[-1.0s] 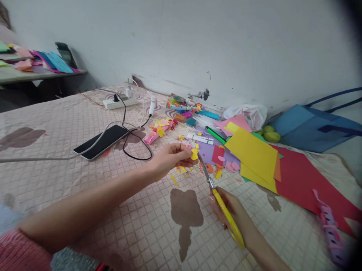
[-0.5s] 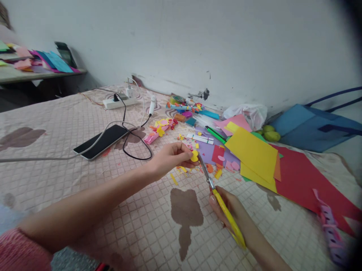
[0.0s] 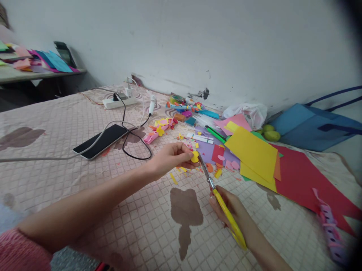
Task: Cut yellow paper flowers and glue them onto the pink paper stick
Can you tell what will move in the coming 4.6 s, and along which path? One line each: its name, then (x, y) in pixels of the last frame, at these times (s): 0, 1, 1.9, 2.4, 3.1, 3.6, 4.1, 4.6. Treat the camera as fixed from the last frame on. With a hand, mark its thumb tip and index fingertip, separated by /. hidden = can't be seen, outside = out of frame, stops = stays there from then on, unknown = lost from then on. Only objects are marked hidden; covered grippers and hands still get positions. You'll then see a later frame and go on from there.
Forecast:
yellow and red handled scissors: (218, 197) (218, 198) (218, 198) (218, 195) (226, 178) (222, 178) (225, 177) (225, 185)
yellow paper flower cutout: (195, 157) (193, 156) (192, 157) (192, 159) (204, 175) (201, 179) (201, 175) (199, 163)
left hand: (196, 156)/(191, 157) (195, 154)/(190, 156) (194, 155)/(189, 156) (195, 156)/(188, 158) (204, 172)/(200, 177) (204, 182)/(197, 183) (206, 180)/(199, 181) (202, 167)/(195, 169)
right hand: (204, 199)/(212, 204) (204, 201)/(212, 207) (206, 199)/(213, 209) (212, 193)/(215, 210) (206, 178)/(213, 181) (205, 182)/(211, 180) (206, 179)/(213, 180) (215, 178)/(212, 191)

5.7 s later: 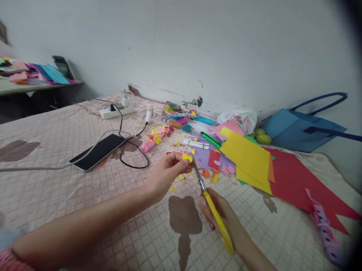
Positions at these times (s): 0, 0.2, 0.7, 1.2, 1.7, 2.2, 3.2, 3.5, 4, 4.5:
yellow and red handled scissors: (209, 199) (209, 199) (209, 200) (211, 200) (212, 200) (212, 200) (214, 201) (216, 199) (217, 203) (217, 204)
left hand: (191, 161)/(186, 164) (191, 161)/(186, 165) (191, 161)/(186, 164) (191, 161)/(185, 164) (190, 160)/(184, 162) (188, 157)/(184, 160) (187, 155)/(183, 157) (189, 159)/(185, 161) stops
right hand: (196, 198)/(204, 208) (196, 197)/(204, 208) (196, 199)/(205, 208) (199, 199)/(206, 207) (199, 201)/(206, 208) (200, 202)/(208, 209) (200, 201)/(209, 210) (207, 198)/(211, 209) (202, 205)/(211, 211) (203, 206)/(212, 212)

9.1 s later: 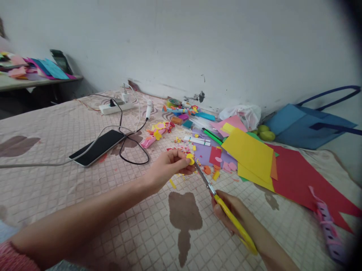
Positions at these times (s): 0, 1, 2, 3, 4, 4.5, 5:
yellow and red handled scissors: (221, 202) (228, 178) (215, 175) (226, 176) (228, 178) (230, 182) (230, 182)
yellow paper flower cutout: (190, 159) (193, 167) (198, 176) (194, 170) (170, 151) (166, 148) (168, 148)
left hand: (193, 160)/(187, 163) (195, 169)/(190, 172) (200, 174)/(193, 178) (193, 173)/(191, 166) (169, 156)/(169, 152) (165, 148)/(166, 144) (167, 147)/(168, 144)
right hand: (207, 206)/(218, 212) (209, 177)/(212, 184) (197, 178)/(205, 176) (205, 178)/(213, 178) (230, 178)/(232, 174) (181, 163)/(175, 162) (181, 157)/(177, 157)

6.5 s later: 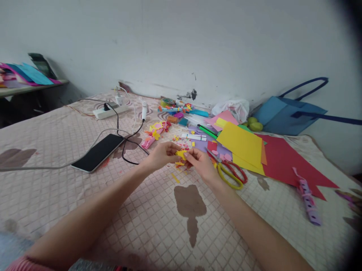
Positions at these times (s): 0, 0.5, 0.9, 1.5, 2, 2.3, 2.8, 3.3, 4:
yellow paper flower cutout: (183, 154) (182, 156) (183, 158) (184, 157) (183, 158) (183, 156) (184, 155) (184, 154) (182, 147)
left hand: (182, 160)/(181, 152) (182, 160)/(181, 154) (183, 157)/(181, 156) (184, 159)/(182, 158) (183, 158)/(182, 158) (183, 158)/(181, 158) (181, 155)/(179, 155) (187, 153)/(181, 155) (182, 150)/(178, 150)
right hand: (184, 153)/(186, 158) (184, 153)/(186, 157) (184, 154)/(185, 158) (190, 147)/(186, 157) (184, 153)/(186, 158) (187, 150)/(186, 157) (189, 150)/(189, 156) (188, 150)/(188, 156) (184, 153)/(187, 153)

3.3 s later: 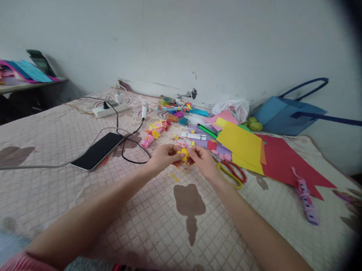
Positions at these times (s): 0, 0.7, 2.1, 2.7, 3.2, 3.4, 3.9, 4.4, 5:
yellow paper flower cutout: (184, 154) (182, 146) (183, 156) (184, 155) (193, 166) (195, 173) (202, 170) (203, 172) (199, 176)
yellow paper flower cutout: (184, 154) (182, 146) hidden hidden hidden hidden hidden hidden hidden
left hand: (187, 153)/(181, 154) (182, 149)/(178, 150) (184, 149)/(182, 154) (182, 143)/(182, 154) (178, 149)/(176, 152) (174, 148)/(173, 151) (174, 152)/(173, 157) (192, 171)/(192, 174) (201, 175)/(195, 178)
right hand: (188, 149)/(188, 155) (184, 152)/(187, 152) (184, 155)/(188, 158) (186, 155)/(189, 157) (196, 167)/(199, 172) (200, 172)/(202, 179) (206, 171)/(206, 174) (206, 170)/(208, 176) (201, 175)/(205, 182)

